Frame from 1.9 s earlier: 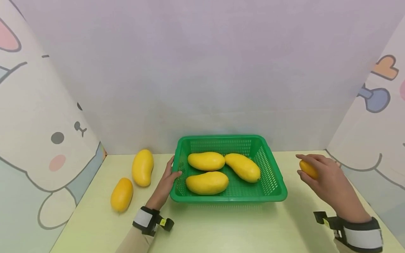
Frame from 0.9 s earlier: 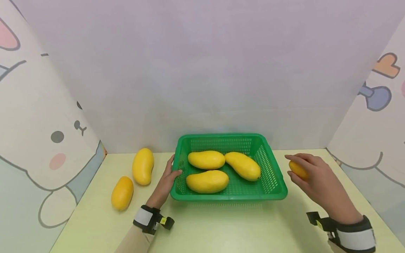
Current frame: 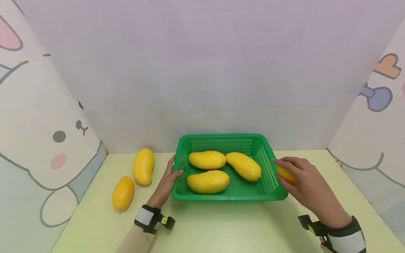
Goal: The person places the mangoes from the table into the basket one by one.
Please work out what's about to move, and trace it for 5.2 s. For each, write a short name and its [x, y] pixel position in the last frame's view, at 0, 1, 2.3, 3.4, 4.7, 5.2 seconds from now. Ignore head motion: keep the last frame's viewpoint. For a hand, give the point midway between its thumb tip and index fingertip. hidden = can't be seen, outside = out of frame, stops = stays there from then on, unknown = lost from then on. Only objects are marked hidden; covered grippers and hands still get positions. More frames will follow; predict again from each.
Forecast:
small orange-yellow mango: [287, 175] [264, 177] [251, 175] [242, 177] [241, 181] [240, 182]
right hand: [278, 170] [256, 173] [244, 174] [237, 179] [236, 184] [234, 184]

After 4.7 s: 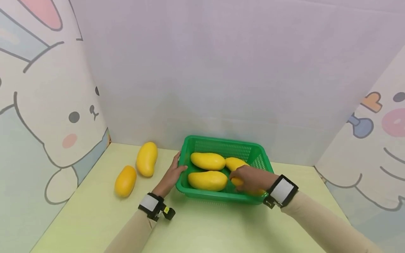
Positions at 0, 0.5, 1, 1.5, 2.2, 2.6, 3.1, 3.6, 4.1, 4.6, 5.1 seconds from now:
small orange-yellow mango: [239, 183] [239, 183] [239, 184] [242, 187] [243, 189] stops

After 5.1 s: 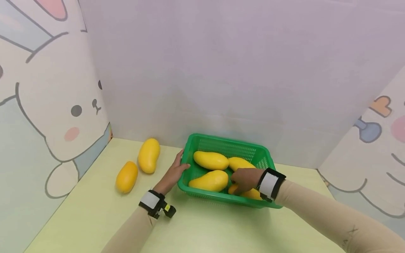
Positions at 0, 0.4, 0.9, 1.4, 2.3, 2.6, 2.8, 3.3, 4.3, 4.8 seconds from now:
right hand: [237, 191] [241, 184] [248, 170] [261, 167] [269, 171] [267, 171] [267, 173] [268, 175] [273, 166] [268, 170]

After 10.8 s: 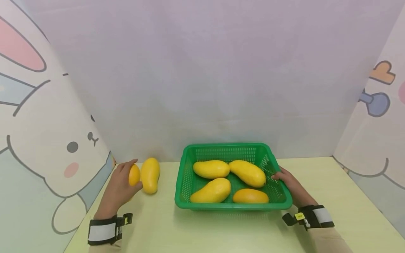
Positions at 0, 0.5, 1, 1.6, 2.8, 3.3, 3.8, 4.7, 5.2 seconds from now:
small orange-yellow mango: [133, 175] [139, 173] [145, 172] [153, 173] [165, 176] [166, 175] [171, 174] [187, 165] [196, 166]
left hand: [142, 171] [148, 168] [154, 167] [163, 168] [175, 171] [177, 171] [182, 170] [197, 162] [205, 164]

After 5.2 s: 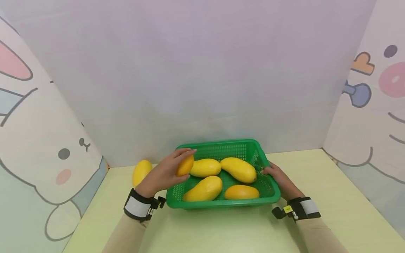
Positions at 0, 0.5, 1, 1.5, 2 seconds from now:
small orange-yellow mango: [185, 165] [192, 166] [196, 164] [198, 170] hidden
left hand: [195, 163] [203, 165] [207, 163] [211, 167] unknown

